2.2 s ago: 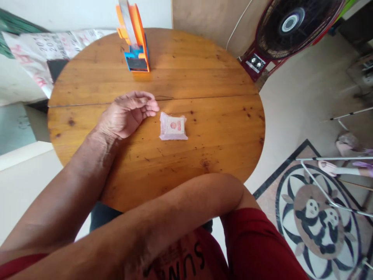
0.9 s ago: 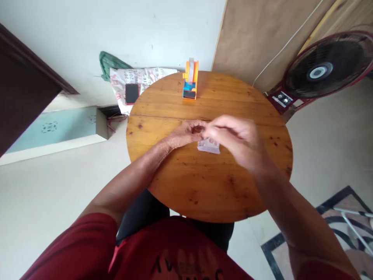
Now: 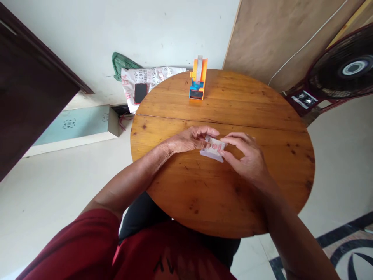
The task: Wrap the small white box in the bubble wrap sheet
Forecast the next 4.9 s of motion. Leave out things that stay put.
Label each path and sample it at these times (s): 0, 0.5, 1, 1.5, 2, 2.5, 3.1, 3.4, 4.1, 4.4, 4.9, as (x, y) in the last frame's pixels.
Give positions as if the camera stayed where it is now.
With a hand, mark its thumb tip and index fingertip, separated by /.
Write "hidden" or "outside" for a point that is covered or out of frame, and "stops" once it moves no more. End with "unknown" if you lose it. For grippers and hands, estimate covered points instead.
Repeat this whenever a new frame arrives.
left hand: (214, 150)/(218, 137) (214, 148)/(218, 136) (216, 150)/(220, 138) (219, 154)/(223, 137) (219, 156)/(224, 136) (220, 155)/(224, 143) (220, 155)/(220, 150) (221, 153)/(220, 149) (221, 153)/(222, 150) (220, 153)/(223, 146) (221, 153)/(225, 145)
right hand: (222, 149)/(219, 142) (217, 145)/(215, 149) (220, 141)/(219, 147) (223, 138)/(223, 144) (229, 131)/(226, 136) (222, 136)/(220, 142) (221, 143)/(219, 151) (221, 144)/(217, 150) (223, 146)/(217, 150) (222, 148)/(217, 151) (229, 145)/(223, 146)

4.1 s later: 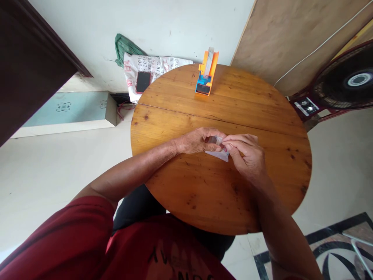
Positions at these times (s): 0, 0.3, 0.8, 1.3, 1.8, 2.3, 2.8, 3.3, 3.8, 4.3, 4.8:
left hand: (226, 152)/(226, 148) (225, 152)/(227, 145) (226, 152)/(230, 144) (224, 154)/(230, 145) (222, 152)/(230, 144) (222, 148)/(228, 134) (218, 155)/(228, 142) (217, 154)/(225, 147) (216, 152)/(227, 134) (216, 153)/(223, 136) (216, 153)/(222, 144)
right hand: (229, 145)/(221, 148) (227, 147)/(221, 149) (234, 144)/(228, 145) (234, 142)/(231, 136) (234, 139)/(231, 135) (239, 142)/(232, 139) (234, 146)/(226, 144) (230, 147)/(222, 146) (232, 147)/(229, 146) (229, 148)/(227, 146) (227, 148)/(226, 147)

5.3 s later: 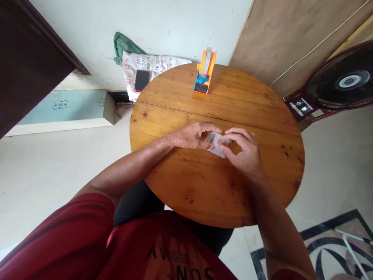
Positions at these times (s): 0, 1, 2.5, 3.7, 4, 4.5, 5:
left hand: (214, 149)/(221, 137) (214, 150)/(222, 138) (217, 152)/(223, 142) (216, 152)/(227, 127) stops

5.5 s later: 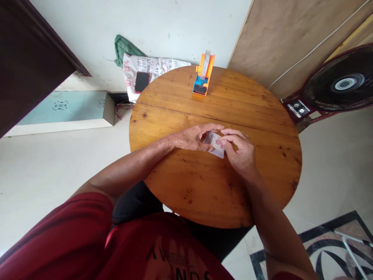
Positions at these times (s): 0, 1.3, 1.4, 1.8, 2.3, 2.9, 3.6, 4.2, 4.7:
small white box with red logo: (217, 144) (218, 144) (218, 144) (218, 144) (217, 144) (218, 143) (216, 153) (205, 161) (206, 158)
left hand: (214, 153)/(224, 130) (211, 151)/(222, 128) (211, 151)/(222, 128) (212, 152)/(224, 127) (212, 152)/(224, 128) (217, 149)/(222, 127) (217, 163)/(229, 123) (221, 134)/(220, 135) (223, 128)/(218, 128)
right hand: (223, 140)/(219, 142) (231, 138)/(228, 136) (231, 139)/(229, 137) (233, 137)/(229, 135) (221, 144)/(222, 141) (226, 139)/(223, 142) (248, 130)/(245, 132) (241, 117)/(238, 120) (241, 113)/(242, 119)

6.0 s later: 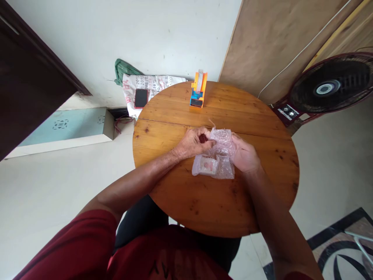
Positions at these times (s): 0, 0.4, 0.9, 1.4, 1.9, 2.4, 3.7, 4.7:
small white box with red logo: (208, 166) (209, 166) (212, 157) (212, 156) (215, 159) stops
pinkish bubble wrap sheet: (216, 156) (218, 155) (215, 141) (215, 143) (219, 145) (211, 155) (208, 154) (208, 157)
left hand: (218, 143)/(209, 142) (217, 139)/(211, 141) (197, 122)/(193, 126) (199, 123)/(197, 122) (218, 167)/(211, 162) (211, 209)/(200, 205) (214, 185)/(213, 173) (219, 190)/(218, 167)
right hand: (231, 134)/(224, 135) (237, 130)/(227, 132) (243, 129)/(242, 135) (241, 131)/(241, 131) (240, 132)/(241, 130) (239, 132)/(239, 129) (236, 135)/(238, 131) (235, 138)/(232, 127)

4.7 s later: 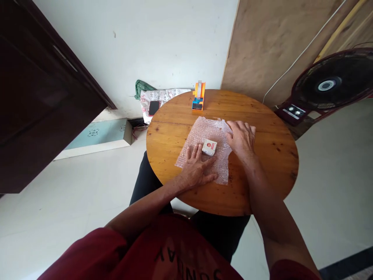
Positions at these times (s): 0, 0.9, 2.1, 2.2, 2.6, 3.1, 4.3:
small white box with red logo: (209, 148) hidden (238, 147) (239, 147) (259, 148) stops
left hand: (216, 177)/(216, 158) (216, 176)/(212, 153) (219, 171)/(217, 161) (221, 162)/(223, 150) (227, 168)/(228, 150) (227, 160)/(226, 148) (216, 154)/(210, 136)
right hand: (229, 132)/(227, 124) (192, 152)/(185, 142) (235, 151)/(236, 149) (236, 151)/(237, 149) (258, 149)/(258, 134) (211, 139)/(206, 136) (218, 144)/(220, 134)

